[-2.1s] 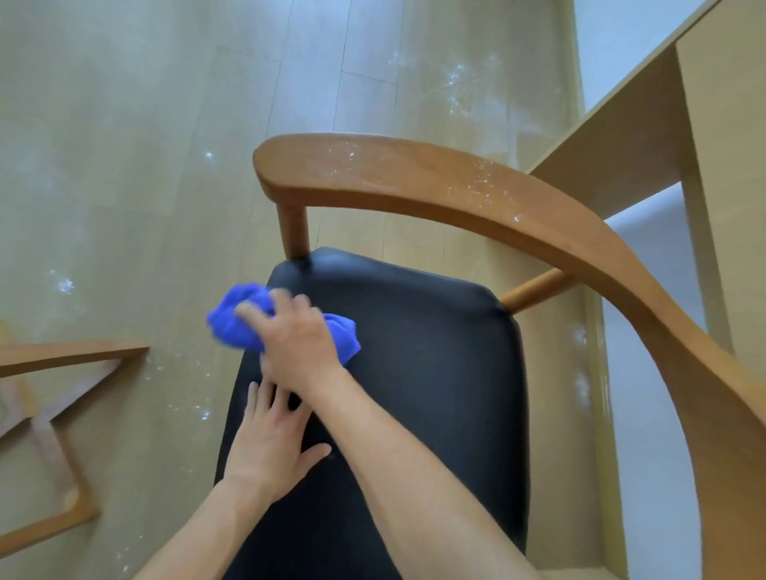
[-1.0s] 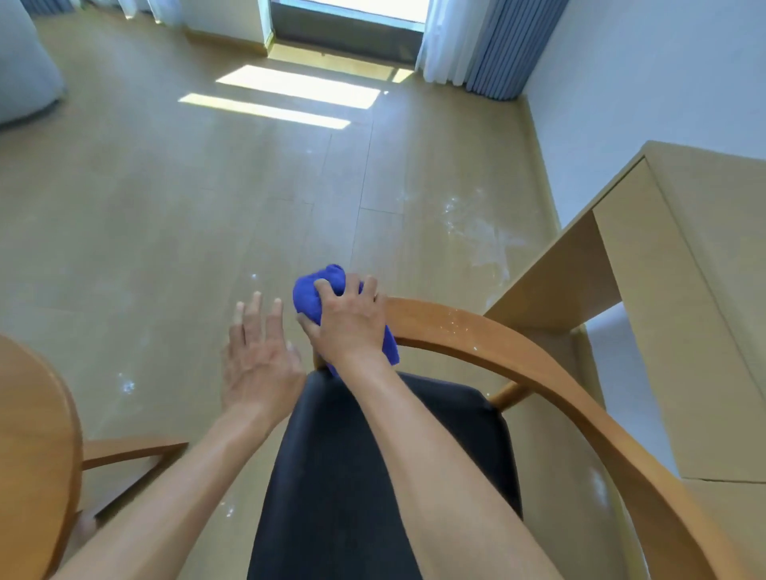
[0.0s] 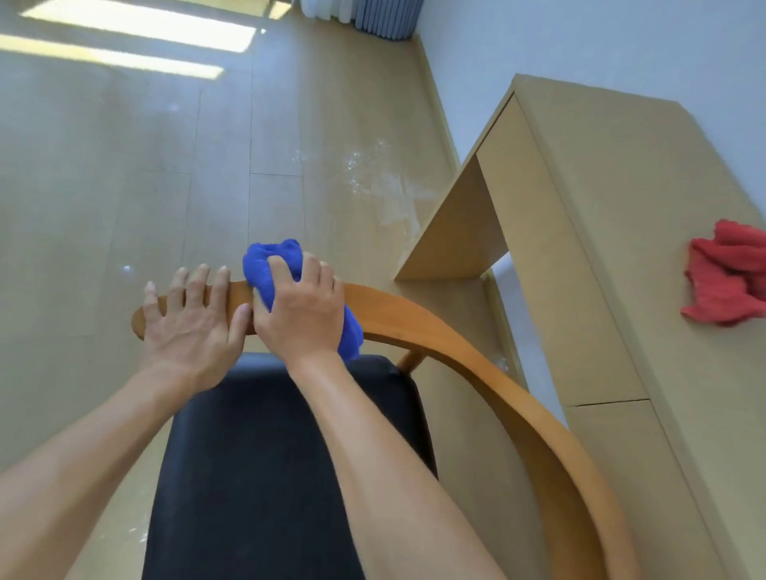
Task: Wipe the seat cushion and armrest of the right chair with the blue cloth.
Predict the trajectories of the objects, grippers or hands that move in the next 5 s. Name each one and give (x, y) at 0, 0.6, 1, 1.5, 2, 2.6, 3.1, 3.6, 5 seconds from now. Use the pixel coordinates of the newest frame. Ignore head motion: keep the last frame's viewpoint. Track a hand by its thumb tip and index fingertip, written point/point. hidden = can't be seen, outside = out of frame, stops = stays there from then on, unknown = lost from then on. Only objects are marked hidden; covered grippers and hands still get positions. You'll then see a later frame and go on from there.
blue cloth: (299, 299) (483, 382) (445, 348) (586, 500) outside outside outside outside outside
left hand: (242, 302)/(219, 270) (346, 319)/(328, 270) (348, 315)/(333, 270) (528, 412)/(511, 365) (655, 555)/(630, 473) outside outside outside outside
right hand: (263, 297)/(280, 270) (472, 363)/(498, 346) (425, 331)/(455, 306) (575, 483)/(614, 470) outside outside outside outside outside

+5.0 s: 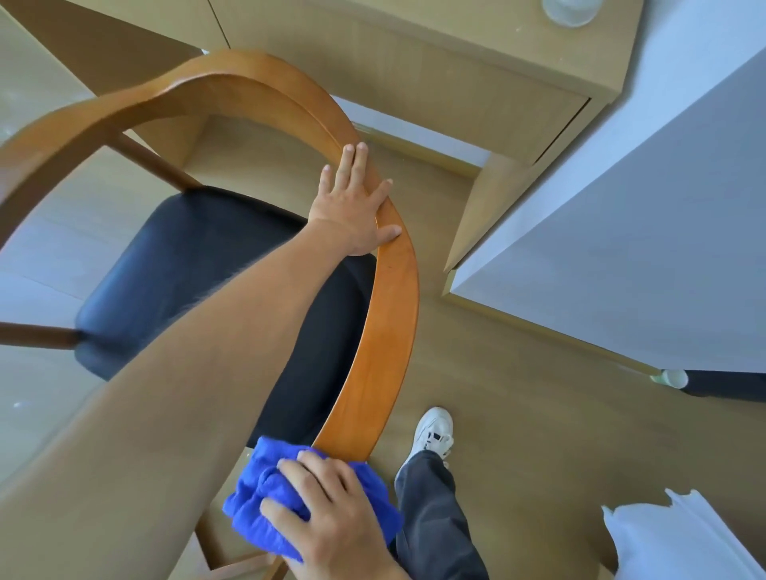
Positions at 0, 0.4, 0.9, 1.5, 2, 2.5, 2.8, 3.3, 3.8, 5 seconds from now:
blue cloth: (305, 500) (392, 306) (357, 388) (376, 148) (228, 204) (214, 280) (162, 335) (208, 399) (157, 380) (278, 367)
left hand: (399, 223)/(388, 174) (399, 223)/(388, 176) (403, 226)/(392, 178) (339, 194)/(330, 128) (234, 310)/(204, 285) (212, 394)/(178, 387) (191, 414)/(166, 409) (86, 400)/(61, 391) (132, 404)/(114, 413) (286, 360)/(285, 348)
right hand: (280, 516)/(267, 509) (387, 302)/(388, 274) (355, 391)/(350, 387) (357, 145)/(368, 112) (206, 203)/(188, 193) (198, 292)/(183, 269) (165, 349)/(133, 345) (217, 396)/(196, 425) (176, 404)/(127, 397) (232, 275)/(211, 255)

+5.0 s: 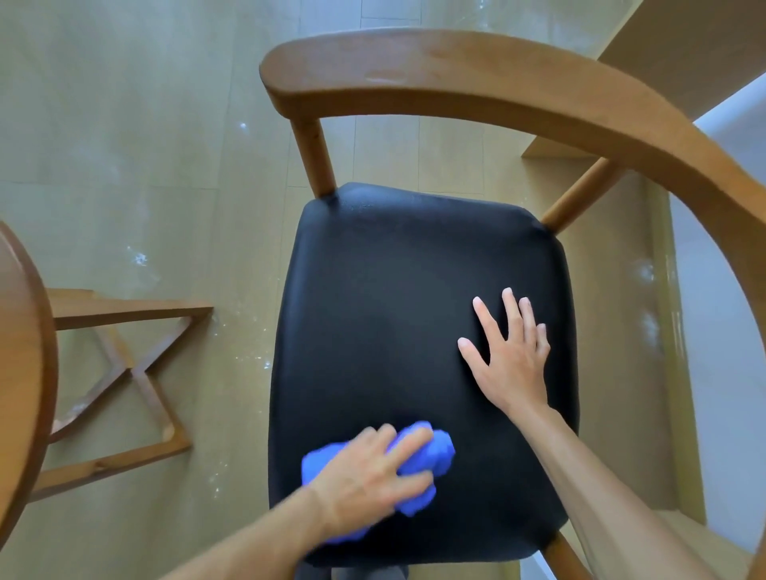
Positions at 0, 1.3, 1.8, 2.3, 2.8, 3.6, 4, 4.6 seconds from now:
blue cloth: (377, 476) (365, 393) (348, 378) (543, 401) (488, 498) (573, 325) (359, 240) (461, 417)
left hand: (390, 481)/(405, 478) (368, 405)/(383, 369) (325, 312)/(352, 309) (363, 354)/(355, 304) (374, 387)/(359, 306) (378, 379)/(362, 305) (369, 386)/(338, 309) (322, 386)/(318, 332)
right hand: (465, 339)/(480, 301) (496, 359)/(496, 327) (266, 423)/(350, 369) (568, 442)/(551, 380) (465, 476)/(513, 507) (556, 321)/(593, 317) (348, 269)/(350, 225) (445, 435)/(475, 401)

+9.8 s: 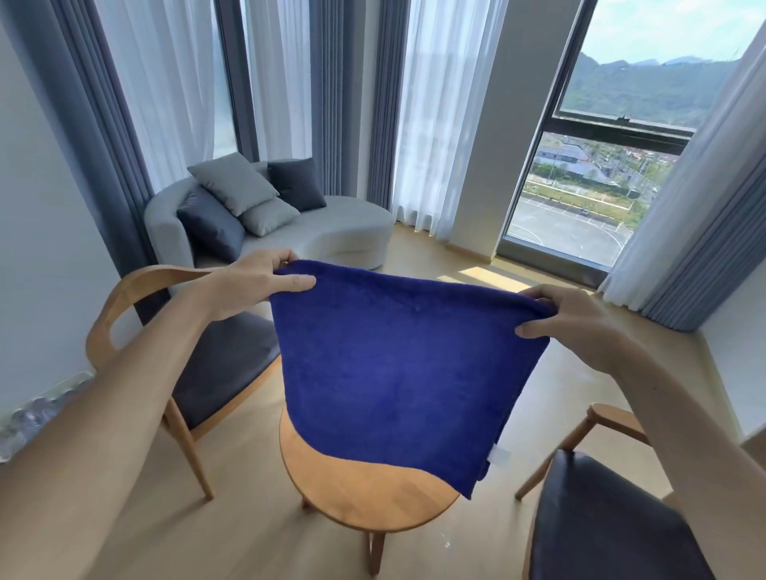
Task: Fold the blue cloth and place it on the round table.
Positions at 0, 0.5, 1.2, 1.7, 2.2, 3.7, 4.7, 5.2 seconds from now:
blue cloth: (401, 368) (407, 326) (409, 360) (412, 372) (411, 338) (417, 419) (414, 387) (383, 440)
left hand: (315, 280)/(307, 282) (301, 262)/(306, 255) (307, 288)/(314, 282) (307, 306)/(322, 279) (309, 287)/(313, 288) (402, 364)/(419, 371) (384, 352)/(390, 340) (355, 410)/(358, 403)
right hand: (517, 332)/(509, 308) (527, 290)/(539, 279) (527, 319)/(523, 305) (542, 336)/(527, 307) (529, 327)/(517, 321) (420, 368)/(424, 370) (467, 356)/(454, 349) (422, 409)/(411, 406)

